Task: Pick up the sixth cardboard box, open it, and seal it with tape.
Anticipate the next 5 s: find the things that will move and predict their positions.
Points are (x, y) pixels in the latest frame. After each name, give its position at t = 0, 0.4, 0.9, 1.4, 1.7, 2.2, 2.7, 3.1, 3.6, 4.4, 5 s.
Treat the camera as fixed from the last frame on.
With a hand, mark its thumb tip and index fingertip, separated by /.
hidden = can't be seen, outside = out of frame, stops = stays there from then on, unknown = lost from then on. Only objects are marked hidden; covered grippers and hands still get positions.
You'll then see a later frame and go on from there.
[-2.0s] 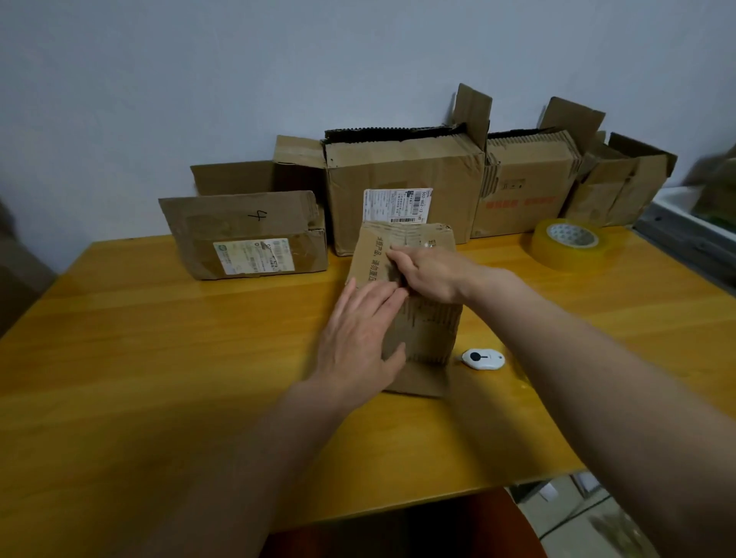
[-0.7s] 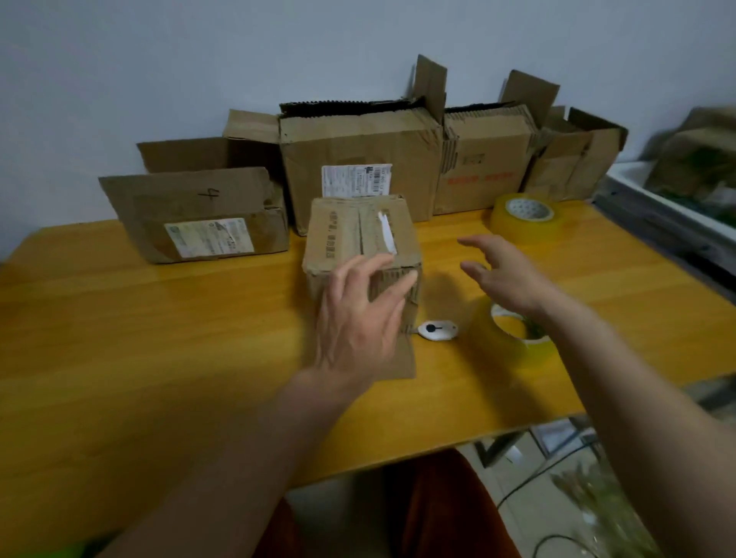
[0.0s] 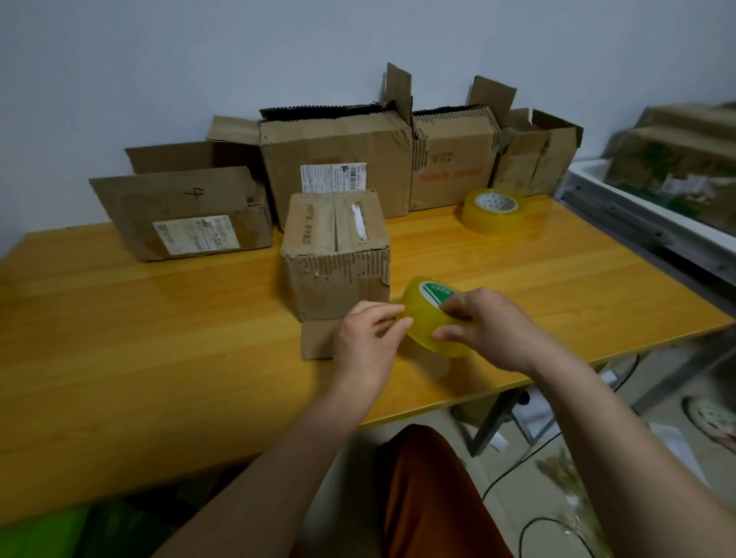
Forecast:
small cardboard box: (337, 259) (337, 259) (337, 259) (337, 259) (337, 259) (337, 259) (337, 259) (336, 253) (317, 259) (337, 260) (350, 239)
yellow tape roll with green core: (437, 316) (387, 321) (364, 332) (367, 305) (401, 295) (436, 280) (444, 251) (415, 275) (372, 318) (321, 340) (321, 340)
small white box cutter: (405, 309) (405, 309) (405, 309) (405, 309) (405, 309) (405, 309) (405, 309) (405, 309) (402, 309) (396, 309) (294, 238)
left hand: (410, 321)/(403, 305) (349, 309)/(351, 312) (325, 319)/(329, 321) (300, 306)/(308, 309) (283, 303)/(295, 307) (254, 265)/(261, 276) (262, 236)/(269, 250) (280, 257)/(286, 265) (262, 226)/(265, 247) (330, 285)/(309, 234) (319, 269)/(266, 215)
right hand: (427, 331)/(432, 306) (376, 326)/(379, 296) (349, 331)/(356, 308) (365, 311)/(387, 259) (429, 312)/(421, 259) (471, 286)/(453, 237) (482, 242)/(450, 197) (439, 257)/(416, 219) (373, 291)/(359, 264) (397, 306)/(406, 298) (294, 229)/(305, 246)

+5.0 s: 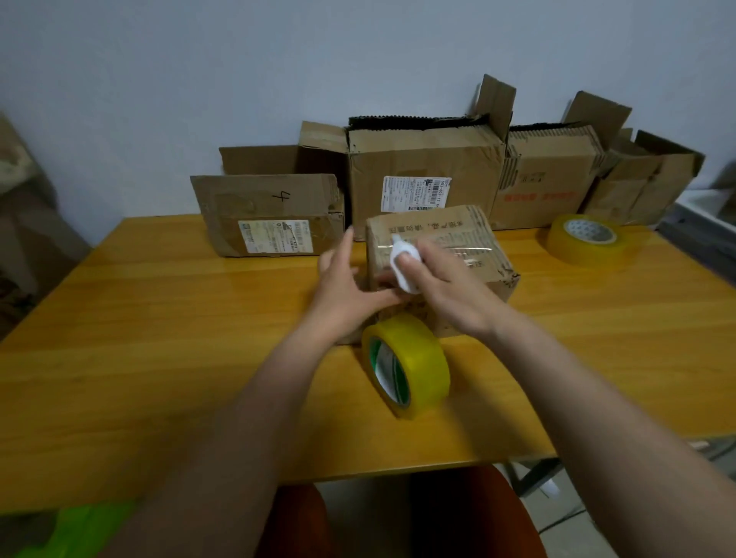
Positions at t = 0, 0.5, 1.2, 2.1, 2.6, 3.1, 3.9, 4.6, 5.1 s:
small cardboard box: (443, 262) (434, 273) (434, 271) (434, 271) (431, 266) (429, 268) (429, 268) (428, 273) (372, 280)
yellow tape roll with green core: (405, 365) (389, 360) (391, 393) (394, 393) (393, 394) (395, 409) (401, 420) (554, 361) (508, 345)
small white box cutter: (405, 263) (402, 257) (409, 251) (460, 348) stops
left hand: (408, 291)/(355, 228) (426, 353)/(394, 334) (401, 310)/(399, 312) (396, 309)/(380, 290) (387, 318)/(379, 306) (369, 328)/(352, 306) (377, 320)/(375, 321) (426, 249)/(406, 232) (373, 260)/(362, 252)
right hand: (397, 250)/(401, 267) (392, 242)/(398, 260) (395, 257)/(400, 251) (452, 355)/(454, 346) (390, 281)/(370, 263) (393, 267)/(387, 259) (375, 345)/(405, 288) (528, 385)/(529, 307) (410, 194)/(406, 197)

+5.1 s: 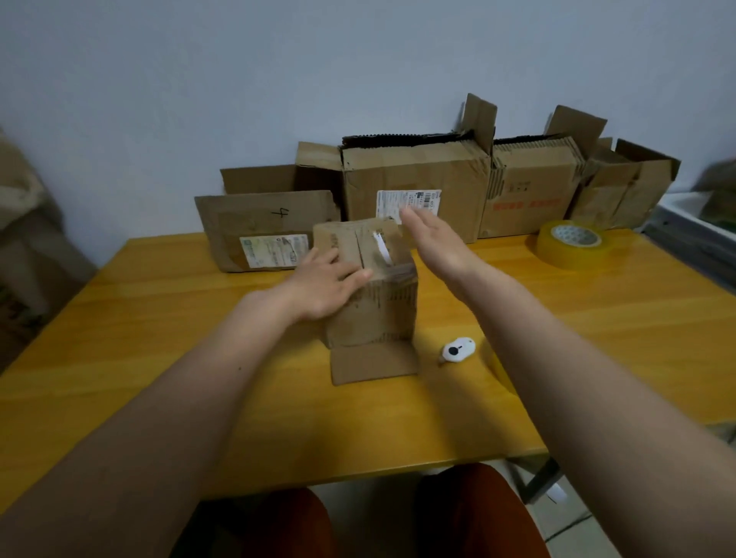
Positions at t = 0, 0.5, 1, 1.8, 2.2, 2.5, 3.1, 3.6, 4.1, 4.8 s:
small cardboard box: (368, 288) (361, 283) (362, 281) (370, 289) (372, 287) (372, 286) (312, 302) (304, 313) (323, 315) (364, 294)
left hand: (369, 269)/(358, 262) (316, 250)/(339, 243) (308, 252)/(335, 246) (315, 272)/(337, 263) (354, 312)/(341, 278) (336, 261)/(335, 280) (358, 305)/(335, 257) (328, 329)/(301, 294) (367, 325)/(365, 284) (367, 322)/(387, 275)
right hand: (400, 207)/(397, 209) (381, 230)/(365, 246) (357, 300)/(365, 242) (344, 304)/(331, 254) (348, 318)/(332, 256) (385, 252)/(389, 231) (327, 264)/(314, 252) (344, 266)/(350, 253) (379, 275)/(386, 274) (469, 311)/(475, 312)

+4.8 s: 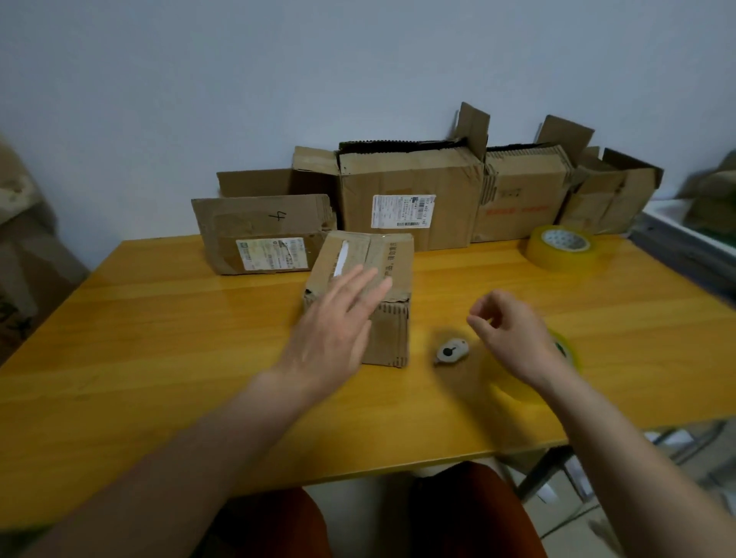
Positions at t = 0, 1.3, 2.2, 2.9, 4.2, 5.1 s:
small cardboard box: (362, 297) (363, 299) (363, 299) (361, 298) (425, 282) (408, 279)
yellow tape roll with green core: (534, 370) (465, 346) (479, 332) (446, 316) (390, 355) (396, 372)
small white box cutter: (452, 351) (452, 351) (452, 351) (452, 351) (491, 304) (403, 275)
left hand: (366, 324)/(386, 277) (438, 345)/(439, 352) (299, 297)/(301, 315) (302, 296)/(312, 315) (407, 304)/(393, 241) (406, 352)/(379, 355)
right hand: (465, 313)/(470, 315) (463, 375)/(464, 334) (513, 342)/(501, 305) (481, 320)/(469, 292) (478, 312)/(473, 315) (391, 262)/(392, 275)

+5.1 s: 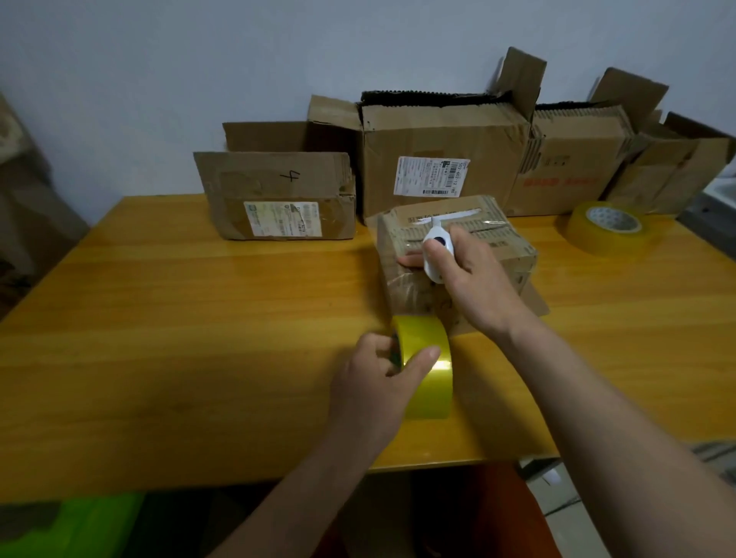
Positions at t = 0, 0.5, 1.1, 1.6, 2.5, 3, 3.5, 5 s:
yellow tape roll with green core: (422, 366) (415, 364) (428, 366) (425, 365) (420, 368) (413, 367) (400, 366) (426, 380)
small white box cutter: (437, 253) (441, 245) (446, 267) (447, 263) (453, 285) (484, 339) hidden (498, 337)
left hand: (436, 344)/(402, 343) (419, 299)/(398, 272) (457, 328)/(404, 292) (430, 302)/(413, 293) (421, 305)/(409, 261) (411, 307)/(399, 258) (376, 312)/(354, 283) (374, 305)/(362, 274)
right hand: (424, 237)/(422, 252) (425, 245)/(431, 250) (432, 273)/(435, 267) (431, 270)/(430, 261) (458, 289)/(439, 272) (480, 344)/(484, 334) (396, 259)/(382, 241) (410, 337)/(420, 343)

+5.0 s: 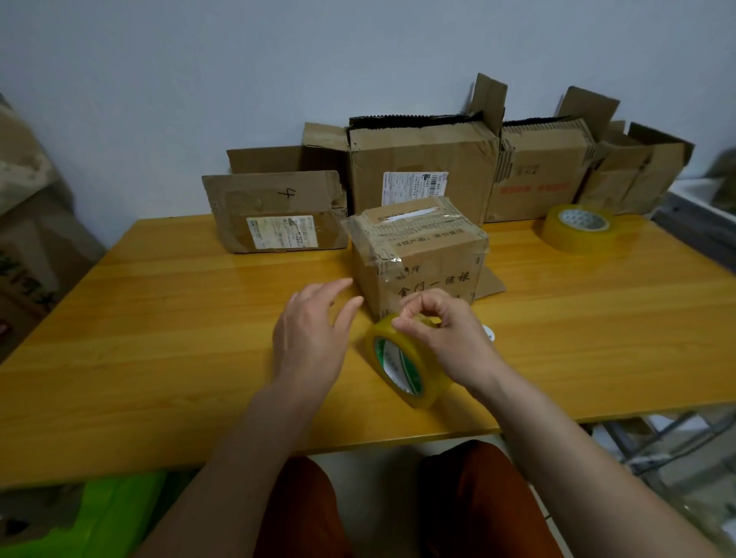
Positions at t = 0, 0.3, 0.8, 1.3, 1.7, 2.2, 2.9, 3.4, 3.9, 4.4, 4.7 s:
small cardboard box: (419, 258) (419, 258) (419, 258) (419, 258) (419, 263) (363, 264) (357, 261) (354, 261) (358, 260) (325, 249) (305, 290)
yellow tape roll with green core: (407, 360) (407, 360) (404, 360) (427, 354) (468, 363) stops
left hand: (359, 295)/(349, 271) (380, 320)/(394, 288) (392, 311)/(387, 308) (355, 247)/(353, 232) (386, 219)/(381, 218) (340, 258)/(323, 257) (344, 277)/(345, 253) (328, 248)/(334, 250) (333, 236)/(333, 248) (282, 282)/(263, 219) (225, 264)/(253, 278)
right hand: (391, 322)/(399, 326) (395, 313)/(393, 322) (398, 316)/(389, 312) (418, 391)/(423, 351) (443, 365)/(449, 332) (420, 199)/(402, 221) (353, 265)/(358, 238) (365, 240)/(372, 210) (385, 237)/(401, 222) (372, 287)/(375, 248) (371, 261)/(361, 278)

